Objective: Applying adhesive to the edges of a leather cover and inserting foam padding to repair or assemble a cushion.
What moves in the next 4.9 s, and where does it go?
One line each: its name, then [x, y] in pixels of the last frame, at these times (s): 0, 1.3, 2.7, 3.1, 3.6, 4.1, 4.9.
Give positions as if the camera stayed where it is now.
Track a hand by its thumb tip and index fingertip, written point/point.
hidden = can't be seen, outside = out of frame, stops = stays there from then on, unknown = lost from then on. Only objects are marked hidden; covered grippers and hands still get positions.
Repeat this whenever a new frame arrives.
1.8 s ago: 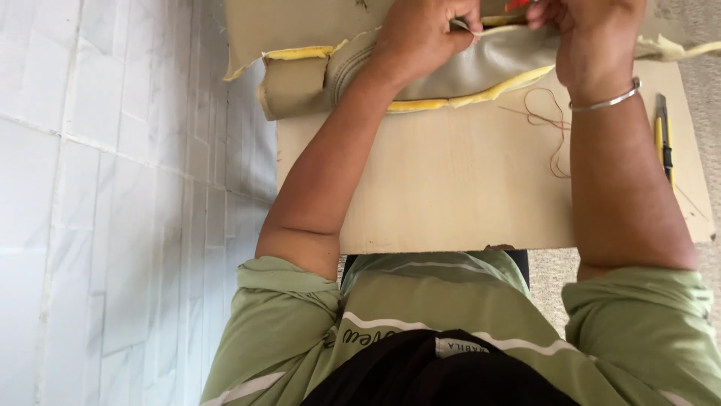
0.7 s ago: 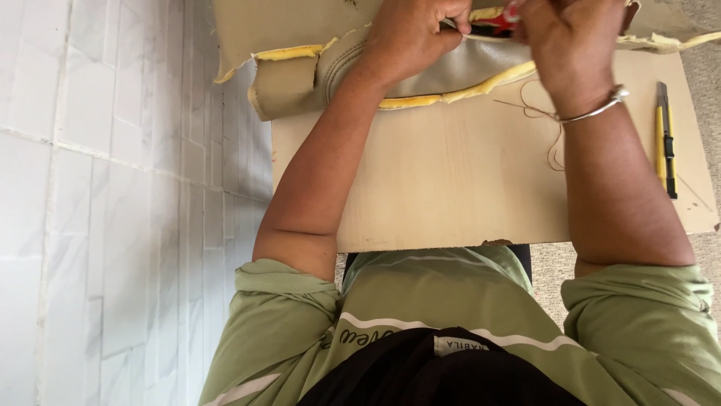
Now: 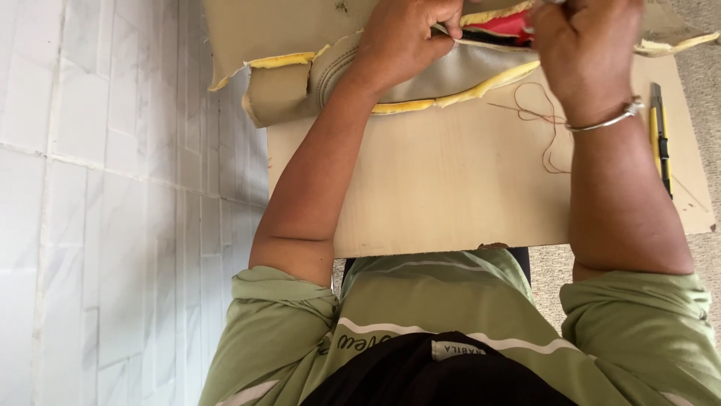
glue tube with red nozzle: [539, 9] [513, 17] [455, 124] stops
beige leather cushion cover with foam lining: [457, 65] [456, 64] [467, 56] [465, 58] [466, 55] [466, 54] [477, 34]
left hand: [448, 41]/[451, 40] [446, 44]/[442, 33] [465, 36]/[446, 24] [466, 33]/[447, 27] [470, 13]/[444, 21] [474, 11]/outside [503, 27]/[500, 11]
right hand: [537, 10]/[548, 38] [523, 5]/[513, 22] [468, 121]/[487, 124] [538, 41]/[564, 16] [545, 10]/[554, 1] [523, 8]/outside outside

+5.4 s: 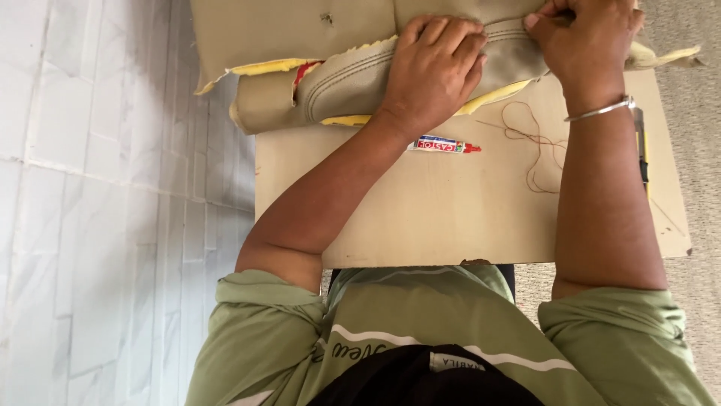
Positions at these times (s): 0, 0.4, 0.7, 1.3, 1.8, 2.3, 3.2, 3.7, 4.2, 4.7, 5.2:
glue tube with red nozzle: [443, 144] [443, 144] [443, 144] [443, 144] [443, 144] [429, 148] [395, 13] [398, 17] [400, 18] [408, 18] [416, 17]
beige leather cushion cover with foam lining: [456, 56] [456, 54] [460, 62] [441, 63] [432, 67] [425, 67] [414, 70] stops
left hand: [482, 51]/[481, 40] [480, 54]/[480, 45] [480, 58]/[482, 45] [413, 46]/[397, 32] [370, 42]/[351, 57] [376, 52]/[347, 60] [366, 53]/[356, 62] stops
right hand: [532, 19]/[545, 19] [538, 22]/[563, 18] [546, 16]/[569, 28] [503, 32]/[499, 28] [505, 45]/[500, 41] [444, 152]/[442, 144] outside/[410, 3] [415, 5]/[414, 14] outside/[418, 13] [391, 9]/[399, 22] [383, 39]/[381, 54]

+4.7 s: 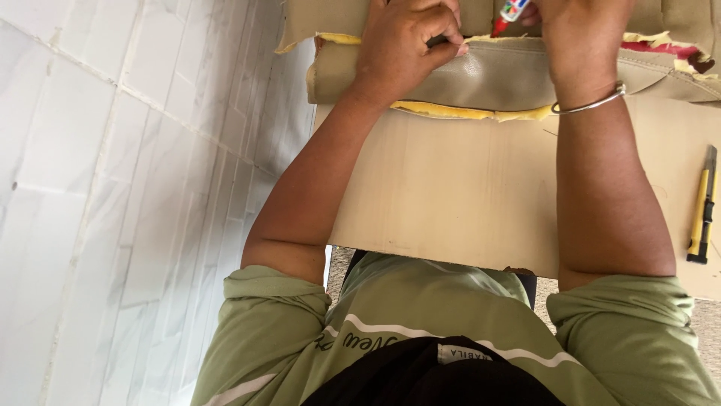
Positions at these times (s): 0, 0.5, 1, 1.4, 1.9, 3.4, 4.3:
glue tube with red nozzle: [514, 9] [530, 8] [471, 138] [476, 153] stops
beige leather cushion cover with foam lining: [510, 68] [510, 66] [512, 63] [510, 64] [506, 62] [521, 69] [526, 70]
left hand: [465, 39]/[452, 49] [462, 39]/[452, 47] [464, 35]/[456, 30] [465, 29]/[453, 32] [492, 15]/outside [512, 42]/[549, 35] [476, 41]/[546, 37]
right hand: outside/[503, 11] [488, 27]/[482, 41] [475, 154]/[488, 148] [515, 41]/[535, 35] [515, 32]/[527, 32] [594, 38]/[614, 31] [637, 59]/[640, 47]

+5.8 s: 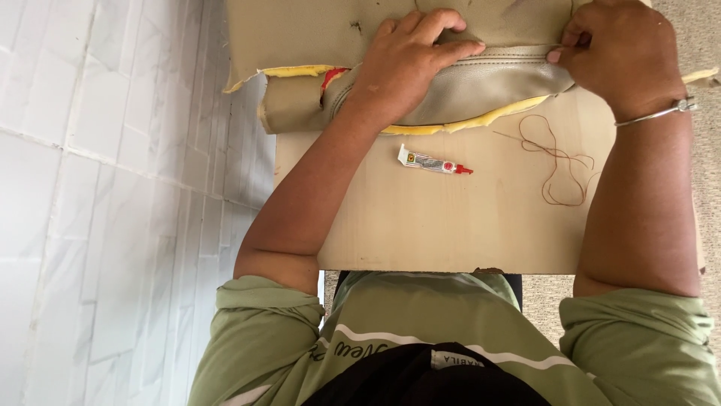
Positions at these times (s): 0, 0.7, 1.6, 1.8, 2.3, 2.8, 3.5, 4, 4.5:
beige leather cushion cover with foam lining: [464, 77] [465, 75] [447, 76] [446, 77] [435, 78] [443, 78] [458, 51] [450, 66] [442, 49]
left hand: [423, 57]/[477, 48] [415, 58]/[461, 36] [392, 69]/[371, 49] [391, 88]/[374, 51] [386, 62]/[363, 63] [360, 53]/[358, 63] [348, 98]/[341, 78] [352, 86]/[337, 84] [344, 67]/[332, 75]
right hand: [556, 57]/[571, 51] [504, 50]/[489, 33] [445, 43]/[443, 45] [445, 43]/[440, 42] [414, 54]/[422, 19] [401, 50]/[410, 48] stops

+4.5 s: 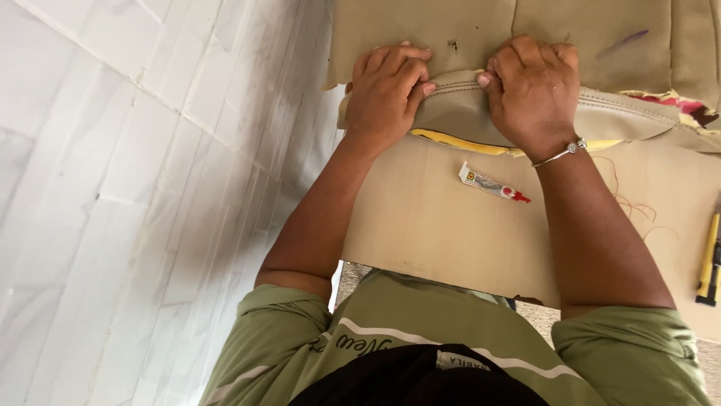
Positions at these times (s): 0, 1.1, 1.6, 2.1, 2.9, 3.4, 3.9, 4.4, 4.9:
beige leather cushion cover with foam lining: [530, 79] [532, 94] [535, 84] stops
left hand: [431, 80]/[418, 86] [508, 46]/[509, 43] [521, 71]/[513, 72] [521, 71]/[509, 76] [573, 96]/[572, 80] [573, 92]/[564, 85] [578, 82]/[565, 78] [578, 84]/[566, 76] [568, 87]/[587, 80]
right hand: [485, 71]/[495, 73] [505, 63]/[517, 39] [523, 69]/[531, 23] [582, 89]/[588, 74] [584, 84]/[595, 83] [598, 95]/[616, 97] [608, 96]/[633, 85] [620, 92]/[633, 99] [626, 79]/[633, 86]

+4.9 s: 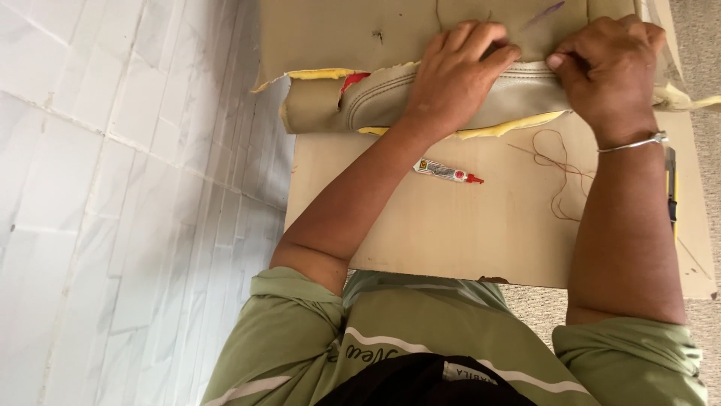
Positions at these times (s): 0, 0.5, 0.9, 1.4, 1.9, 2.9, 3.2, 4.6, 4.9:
glue tube with red nozzle: [446, 171] [446, 171] [446, 171] [446, 171] [446, 171] [446, 171] [446, 171] [630, 58] [637, 58]
beige leather cushion cover with foam lining: [466, 70] [468, 75] [464, 76] [466, 76] [463, 77] [472, 91] [468, 89] [478, 90] [479, 90]
left hand: [493, 67]/[508, 58] [501, 67]/[521, 67] [496, 77]/[521, 69] [497, 71]/[522, 69] [497, 71]/[522, 69] [480, 54]/[473, 56] [480, 51]/[470, 58] [467, 70]/[503, 72] [488, 89]/[500, 77]
right hand: [553, 54]/[560, 60] [569, 66]/[573, 64] [559, 63]/[566, 64] [565, 80]/[576, 66] [585, 68]/[588, 68] [533, 65]/[529, 64] [515, 66]/[522, 59] [633, 40]/[646, 41] [652, 41]/[655, 44]

